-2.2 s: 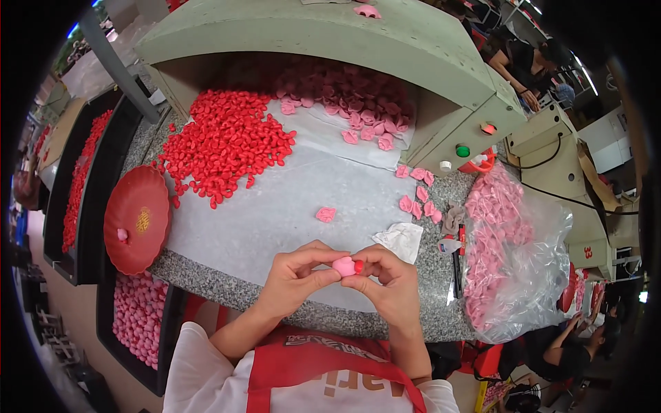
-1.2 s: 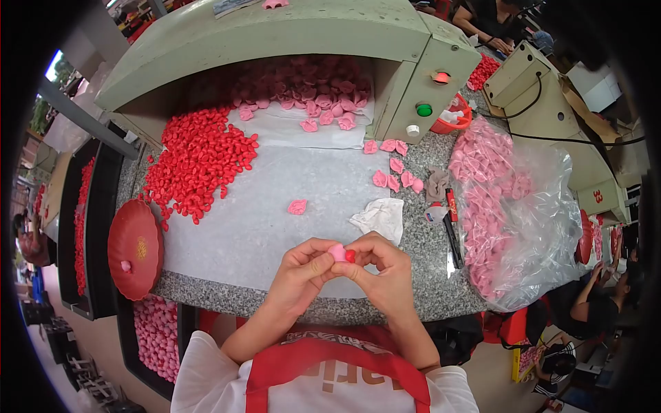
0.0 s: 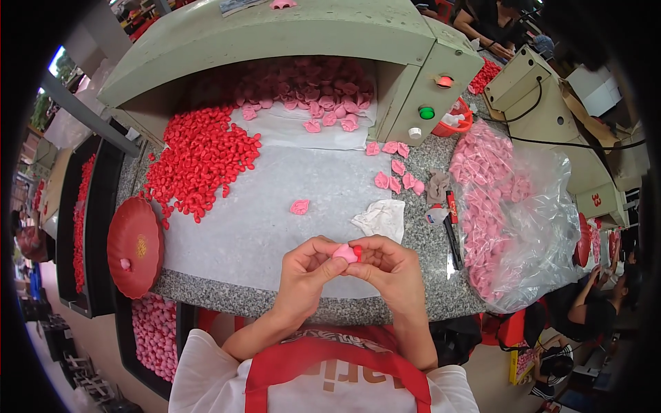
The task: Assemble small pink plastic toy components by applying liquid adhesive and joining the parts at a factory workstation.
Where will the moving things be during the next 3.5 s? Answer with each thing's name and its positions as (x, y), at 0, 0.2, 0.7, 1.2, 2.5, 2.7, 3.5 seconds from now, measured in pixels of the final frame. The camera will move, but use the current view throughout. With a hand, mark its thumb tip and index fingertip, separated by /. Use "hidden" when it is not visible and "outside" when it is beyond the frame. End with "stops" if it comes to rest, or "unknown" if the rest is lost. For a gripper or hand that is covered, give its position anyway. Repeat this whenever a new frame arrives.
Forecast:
small glue bottle: (437, 215) (437, 215) (437, 215) (437, 215) (436, 216) (438, 215) (385, 312)
left hand: (340, 260)/(343, 250) (332, 252)/(339, 245) (342, 262)/(347, 251) (336, 240)/(351, 237) (316, 242)/(342, 229) (317, 242)/(343, 229) (319, 247)/(346, 239)
right hand: (350, 270)/(352, 244) (353, 272)/(353, 244) (359, 271)/(360, 251) (369, 255)/(369, 239) (429, 222)/(442, 216) (430, 221)/(442, 215) (379, 312)/(386, 288)

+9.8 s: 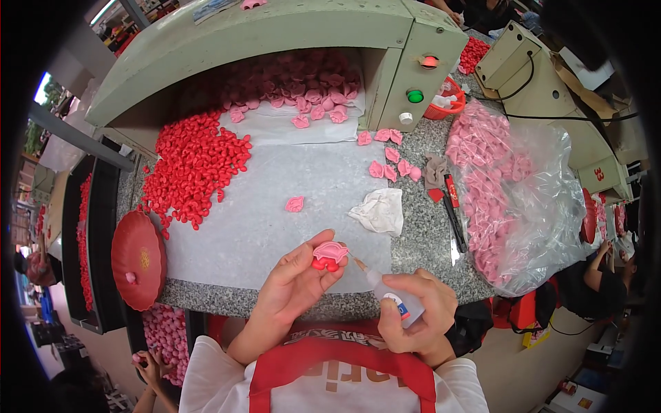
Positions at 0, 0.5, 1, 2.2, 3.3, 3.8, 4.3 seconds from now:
pink toy half with red feet: (329, 254) (329, 254) (328, 254) (327, 253) (337, 236) (314, 238) (303, 232)
small glue bottle: (398, 300) (397, 302) (390, 304) hidden (439, 216) hidden hidden
left hand: (302, 245)/(326, 231) (300, 243)/(325, 231) (300, 245)/(325, 231) (301, 248)/(322, 231) (310, 229)/(338, 212) (289, 234)/(315, 213) (277, 229)/(305, 207)

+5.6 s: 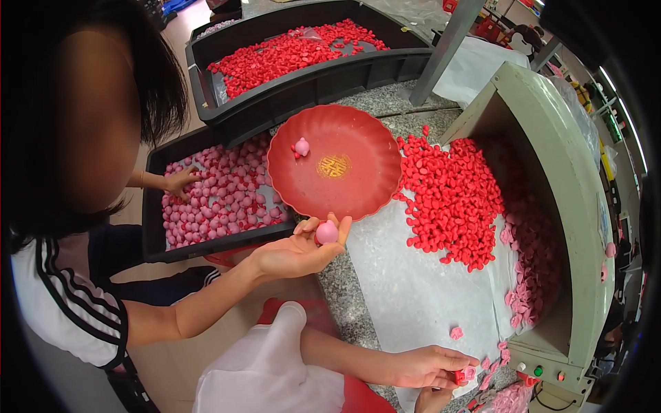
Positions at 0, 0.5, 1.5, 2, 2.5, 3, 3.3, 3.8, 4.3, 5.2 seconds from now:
pink toy half with red feet: (465, 375) (465, 380) (459, 362) (458, 370) (462, 393) (469, 403) (467, 402) (463, 409) (463, 407) outside
pink toy half shell: hidden hidden (442, 376) (438, 381) outside outside outside outside outside outside
left hand: (467, 359)/(478, 363) (465, 364)/(476, 370) (460, 349)/(469, 346) (461, 355)/(469, 354) (461, 386)/(471, 379) (459, 408)/(477, 393) (454, 408)/(475, 396) outside/(472, 406) outside/(472, 401) outside/(464, 404)
right hand: (434, 376)/(447, 366) (433, 372)/(446, 364) (432, 373)/(436, 377) (423, 381)/(438, 376) (451, 410)/(470, 408) (450, 409)/(473, 407) (450, 410)/(472, 408) outside outside/(471, 408) outside/(463, 411)

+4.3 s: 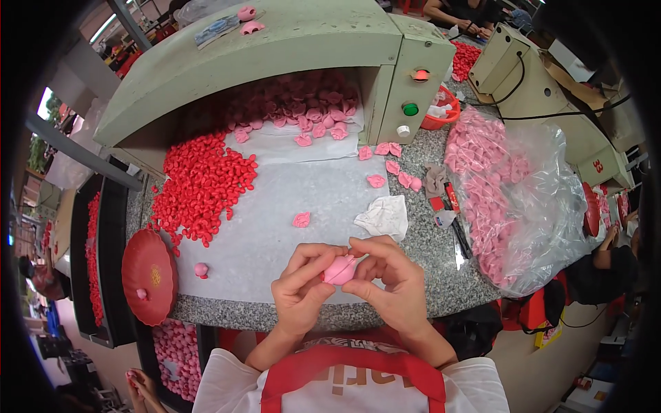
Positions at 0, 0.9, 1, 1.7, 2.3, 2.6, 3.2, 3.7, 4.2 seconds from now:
pink toy half with red feet: (337, 266) (342, 279) (342, 285) (341, 297) (343, 268) (347, 267) (351, 264) (338, 272) (332, 261)
pink toy half shell: (343, 274) (346, 285) (347, 292) (346, 302) (347, 272) (345, 260) (343, 260) (328, 270) (322, 264)
left hand: (334, 289)/(331, 254) (336, 297)/(337, 262) (334, 302)/(337, 268) (331, 310)/(340, 286) (340, 281)/(338, 253) (325, 261)/(351, 259) (329, 261)/(355, 250) (319, 272)/(337, 249) (313, 268)/(328, 254)
right hand: (345, 286)/(349, 255) (334, 303)/(345, 268) (335, 306)/(345, 272) (335, 315)/(349, 285) (347, 282)/(344, 254) (343, 288)/(339, 250) (341, 280)/(347, 248) (326, 285)/(327, 255) (327, 276)/(330, 248)

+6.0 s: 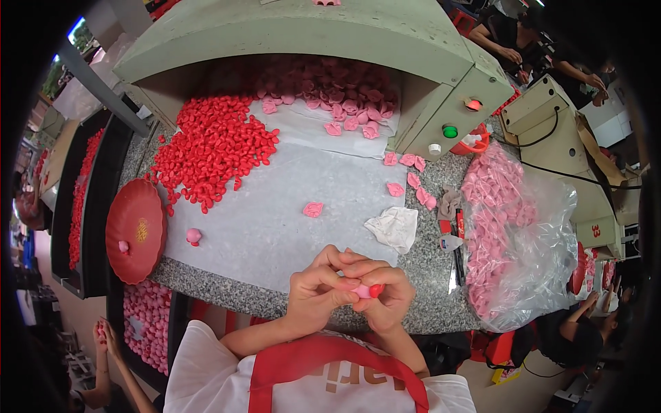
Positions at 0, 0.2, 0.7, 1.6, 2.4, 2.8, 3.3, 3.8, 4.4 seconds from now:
pink toy half with red feet: (368, 291) (351, 282) (344, 273) (371, 264) (366, 262) (370, 265) (377, 263) (372, 262) (357, 255)
pink toy half shell: (360, 292) (340, 279) (348, 274) (362, 265) (356, 263) (360, 264) (368, 266) (362, 263) (351, 260)
left hand: (357, 298)/(354, 289) (332, 282)/(338, 271) (323, 261)/(340, 252) (344, 266)/(348, 257) (347, 263)/(349, 256) (346, 265)/(351, 259) (358, 273)/(365, 257) (351, 271)/(358, 251) (342, 256)/(354, 238)
right hand: (355, 309)/(366, 281) (336, 286)/(348, 267) (335, 273)/(342, 256) (352, 271)/(362, 252) (352, 269)/(364, 250) (354, 270)/(365, 252) (368, 272)/(371, 251) (363, 272)/(368, 250) (347, 259)/(357, 242)

